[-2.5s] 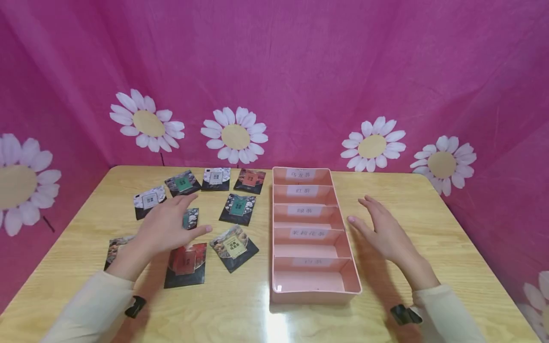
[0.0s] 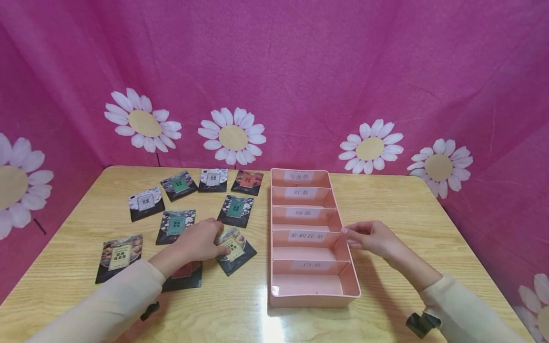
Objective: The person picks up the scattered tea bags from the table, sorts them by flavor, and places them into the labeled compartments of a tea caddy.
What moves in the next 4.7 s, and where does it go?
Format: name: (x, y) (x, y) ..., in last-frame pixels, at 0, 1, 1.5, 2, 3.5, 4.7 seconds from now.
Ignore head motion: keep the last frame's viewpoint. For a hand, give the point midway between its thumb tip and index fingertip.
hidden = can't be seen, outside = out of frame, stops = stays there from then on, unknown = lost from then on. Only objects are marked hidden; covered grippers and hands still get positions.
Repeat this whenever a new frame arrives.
yellow-labeled tea bag: (233, 251) (234, 255) (238, 267) (241, 266) (237, 245) (249, 222)
left hand: (232, 240) (232, 242) (236, 248) (240, 246) (241, 224) (253, 201)
right hand: (343, 229) (344, 239) stops

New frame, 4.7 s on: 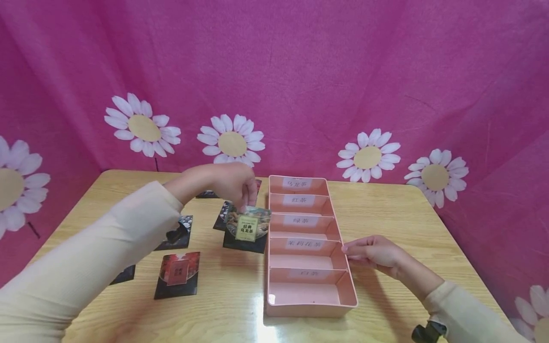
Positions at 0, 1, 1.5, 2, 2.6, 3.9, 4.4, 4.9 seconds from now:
yellow-labeled tea bag: (246, 229) (264, 208) (268, 198) (278, 187) (293, 179) (297, 177) (296, 190) (297, 191)
left hand: (251, 207) (267, 188) (271, 180) (280, 171) (295, 166) (295, 163) (296, 177) (298, 181)

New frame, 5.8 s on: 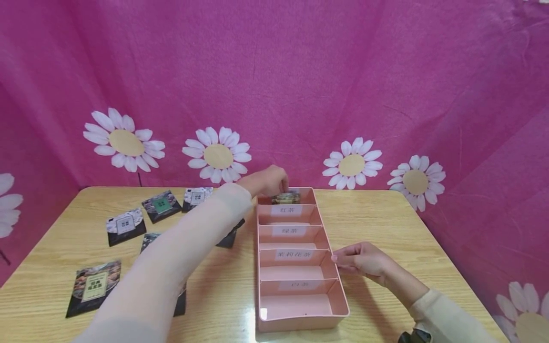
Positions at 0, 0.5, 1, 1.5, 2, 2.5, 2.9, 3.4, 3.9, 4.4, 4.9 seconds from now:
teal floral tea bag: (228, 239) (228, 239) (228, 239) (228, 239) (222, 233) (225, 236) (232, 241) (231, 245) (229, 248) (227, 250) (227, 257)
left hand: (285, 190) (269, 189) (245, 200) (232, 216) (226, 219) (226, 222) (229, 224) (226, 224) (221, 224) stops

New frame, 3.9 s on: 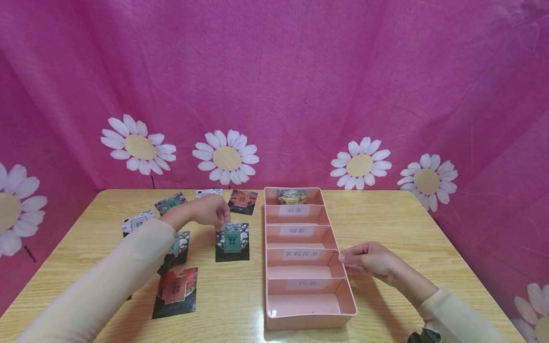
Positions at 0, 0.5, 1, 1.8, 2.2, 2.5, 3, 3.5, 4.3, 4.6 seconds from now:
teal floral tea bag: (232, 242) (230, 243) (231, 246) (241, 240) (253, 235) (263, 237) (284, 243) (296, 252) (302, 264) (303, 266)
left hand: (229, 224) (229, 224) (230, 226) (240, 219) (250, 215) (260, 215) (282, 221) (293, 229) (295, 247) (298, 250)

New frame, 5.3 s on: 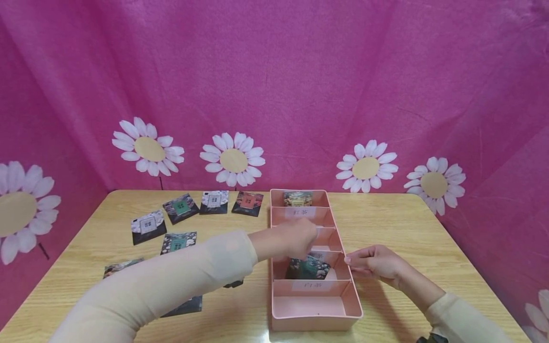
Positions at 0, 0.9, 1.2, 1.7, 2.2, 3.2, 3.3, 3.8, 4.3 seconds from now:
red tea bag: (248, 203) (248, 203) (248, 203) (255, 203) (259, 216) (253, 240) (253, 240) (255, 242) (253, 247)
left hand: (308, 249) (271, 209) (260, 206) (258, 209) (257, 222) (252, 228) (252, 227) (250, 232) (244, 228)

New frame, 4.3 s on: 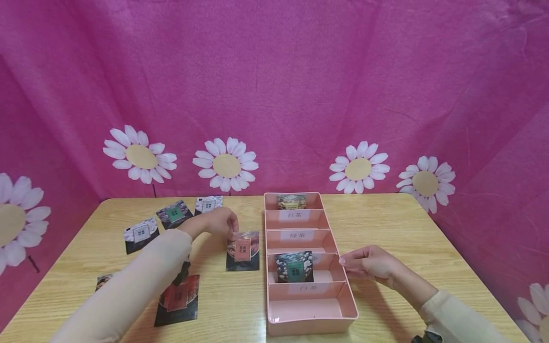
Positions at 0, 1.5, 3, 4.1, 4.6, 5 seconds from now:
red tea bag: (243, 251) (237, 229) (272, 203) (291, 207) (294, 218) (295, 223)
left hand: (239, 232) (234, 211) (265, 188) (282, 192) (286, 200) (286, 214)

